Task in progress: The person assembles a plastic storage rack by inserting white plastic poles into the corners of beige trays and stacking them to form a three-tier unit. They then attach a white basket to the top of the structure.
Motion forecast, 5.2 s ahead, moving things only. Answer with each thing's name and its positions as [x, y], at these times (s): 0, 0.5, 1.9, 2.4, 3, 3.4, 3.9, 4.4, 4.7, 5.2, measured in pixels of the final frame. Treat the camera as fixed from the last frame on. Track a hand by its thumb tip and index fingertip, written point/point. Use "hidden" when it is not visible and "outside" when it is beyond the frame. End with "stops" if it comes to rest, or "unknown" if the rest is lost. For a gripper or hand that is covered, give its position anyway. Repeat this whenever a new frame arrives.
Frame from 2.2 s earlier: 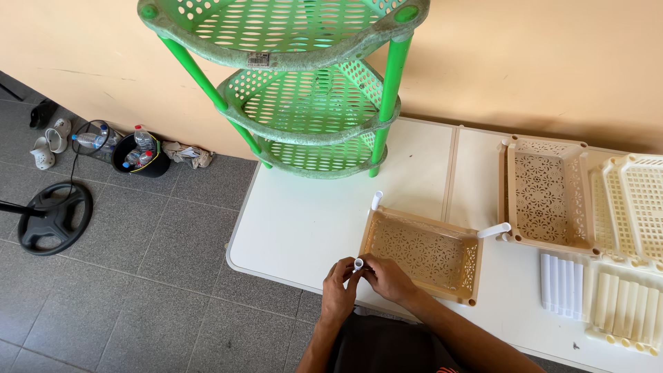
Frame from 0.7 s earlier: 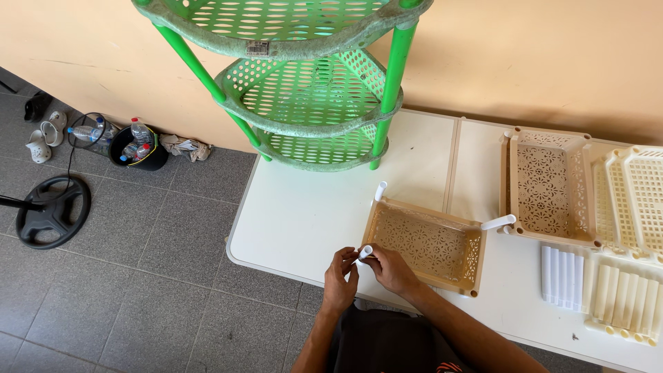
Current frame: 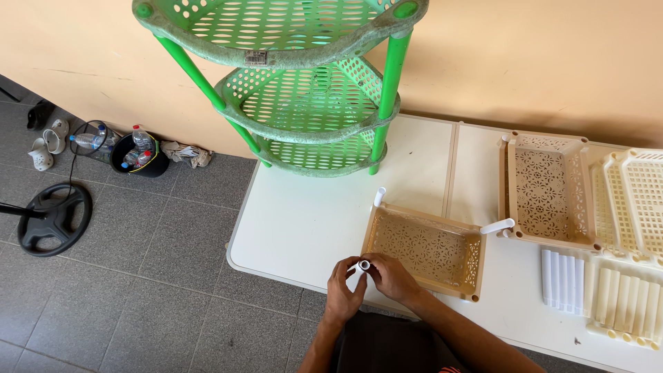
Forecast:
white plastic pole: [547, 277] [547, 277] [547, 277] [547, 277] [542, 267] [553, 265] [539, 274] [506, 301] stops
left hand: [363, 274]/[358, 258] [362, 268]/[361, 259] [397, 288]/[390, 280] [524, 299]/[528, 291] [526, 277]/[520, 270] [540, 276]/[539, 271] [525, 287]/[532, 276] [500, 306]/[506, 294] stops
right hand: [365, 268]/[361, 261] [365, 272]/[363, 264] [391, 267]/[394, 256] [521, 291]/[527, 286] [542, 286]/[547, 283] [544, 284]/[548, 282] [529, 290]/[529, 277] [502, 308]/[502, 297] stops

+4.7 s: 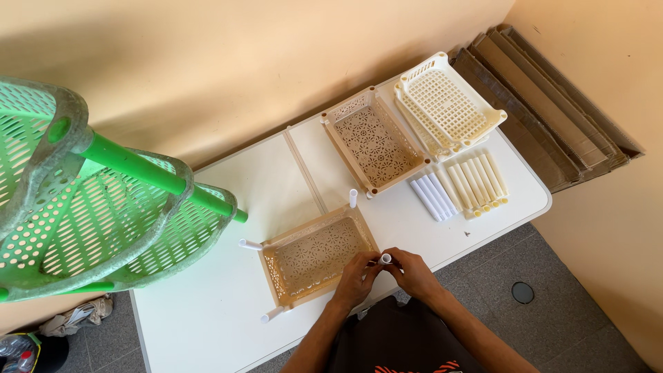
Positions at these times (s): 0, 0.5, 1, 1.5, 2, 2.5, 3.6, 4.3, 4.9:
beige perforated tray: [375, 142] [375, 142] [375, 142] [375, 142] [375, 142] [368, 147] [352, 145] [313, 192] [280, 245]
left hand: [383, 266]/[381, 256] [382, 265]/[381, 256] [383, 267]/[381, 257] [370, 243]/[367, 232] [333, 151]/[329, 144] [345, 156]/[340, 159] [206, 123]/[218, 121] [207, 214]/[214, 206] [193, 311]/[196, 291]
right hand: [384, 265]/[381, 257] [384, 266]/[381, 255] [384, 266]/[381, 257] [399, 243]/[397, 235] [401, 189]/[398, 189] [393, 182]/[389, 187] [435, 180]/[425, 174] [407, 180]/[407, 181] [369, 190]/[367, 192]

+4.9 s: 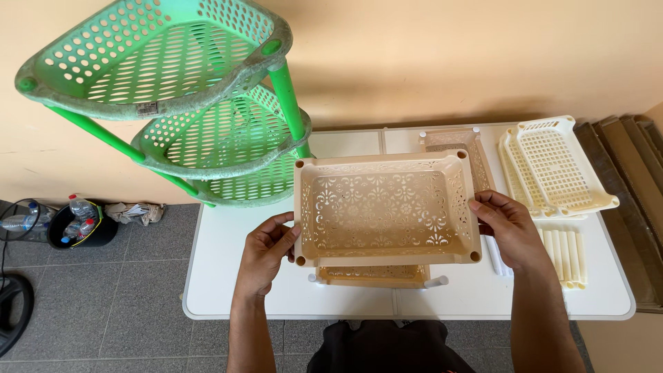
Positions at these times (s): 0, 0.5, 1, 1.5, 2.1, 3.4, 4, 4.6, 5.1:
beige perforated tray: [385, 210] [389, 231] [386, 240] [384, 239] [386, 242] [381, 246] [384, 245] [381, 250] [382, 245]
left hand: [298, 229]/[301, 216] [308, 243]/[312, 234] [312, 248]/[315, 239] [311, 252]/[314, 242] [323, 284]/[317, 272] [317, 287]/[315, 279] [319, 288]/[317, 273] [312, 282]/[318, 284] [308, 224]/[305, 209]
right hand: [476, 202]/[470, 204] [472, 237]/[462, 229] [460, 252]/[453, 238] [457, 251]/[451, 238] [450, 293]/[448, 279] [447, 294]/[447, 281] [452, 298]/[449, 281] [455, 291]/[448, 286] [450, 227]/[457, 204]

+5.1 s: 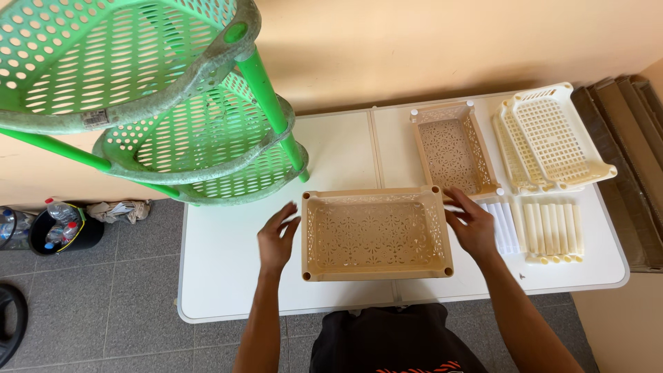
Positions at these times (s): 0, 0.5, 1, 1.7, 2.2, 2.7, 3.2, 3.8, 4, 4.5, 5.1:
left hand: [296, 219]/[292, 204] [309, 201]/[312, 191] [309, 204]/[311, 193] [304, 195]/[314, 199] [302, 196]/[312, 199] [297, 264]/[306, 260] [308, 275]/[321, 278] [298, 277]/[298, 266] [317, 281]/[316, 280] [490, 260]/[490, 257] [476, 240]/[467, 233]
right hand: [444, 212]/[451, 187] [431, 201]/[427, 183] [434, 197]/[427, 185] [439, 185]/[429, 184] [437, 185]/[429, 181] [458, 254]/[446, 252] [454, 265]/[444, 261] [449, 262]/[440, 257] [467, 257]/[463, 253] [483, 239]/[487, 236] [477, 240]/[483, 236]

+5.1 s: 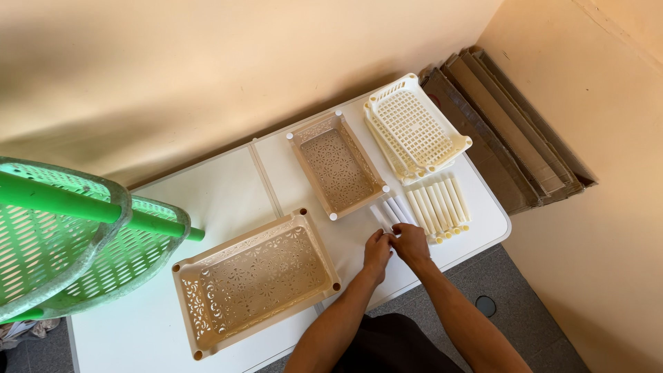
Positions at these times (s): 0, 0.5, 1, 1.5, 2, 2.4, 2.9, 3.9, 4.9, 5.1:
white plastic pole: [382, 221] [355, 219] [145, 272] [142, 265] [153, 266] [161, 261] [155, 264] stops
white plastic pole: [391, 212] [391, 212] [391, 212] [391, 212] [391, 212] [391, 212] [391, 212] [390, 216] [325, 193] [305, 195]
left hand: [388, 235]/[382, 229] [381, 261]/[359, 228] [176, 281]/[157, 267] [165, 274]/[152, 261] [167, 275]/[158, 266] [173, 274]/[164, 266] [188, 275]/[167, 266] [386, 238]/[384, 232] [325, 215]/[320, 197] [304, 211]/[301, 196]
right hand: [389, 236]/[394, 228] [373, 236]/[368, 220] [176, 276]/[172, 262] [165, 271]/[160, 266] [170, 271]/[171, 266] [174, 270]/[178, 266] [215, 255]/[212, 243] [395, 234]/[400, 228] [332, 213]/[326, 197] [307, 212]/[302, 201]

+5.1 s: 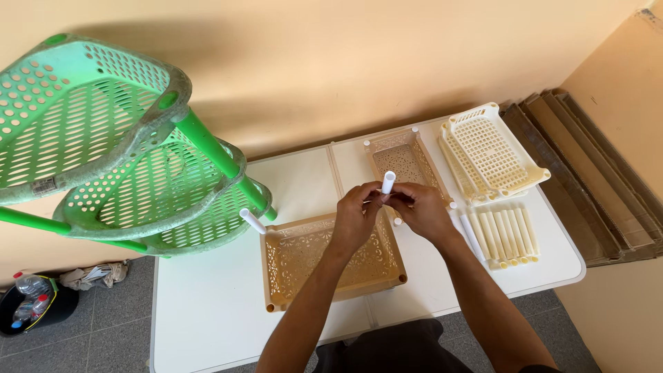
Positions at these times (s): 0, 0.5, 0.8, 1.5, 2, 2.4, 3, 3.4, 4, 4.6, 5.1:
white plastic pole: [387, 184] [382, 187] [381, 189] [372, 192] stops
white plastic pole: [467, 239] [467, 239] [467, 239] [457, 235] [449, 233] [443, 227] [457, 220] [405, 196] [234, 289] [242, 302] [249, 302]
left hand: [386, 197]/[385, 184] [381, 198]/[380, 188] [380, 199]/[378, 187] [413, 216]/[403, 200] [453, 251]/[449, 241] [443, 245]/[437, 239] [462, 240]/[454, 227] [399, 231]/[395, 204] [240, 306]/[226, 292] [248, 313]/[237, 303] [252, 312]/[245, 303]
right hand: [386, 200]/[383, 190] [383, 202]/[379, 193] [382, 203]/[380, 197] [419, 211]/[421, 204] [458, 244]/[461, 241] [447, 244]/[452, 241] [460, 240]/[465, 232] [404, 221]/[400, 207] [243, 303]/[234, 296] [242, 314]/[238, 308] [247, 313]/[244, 308]

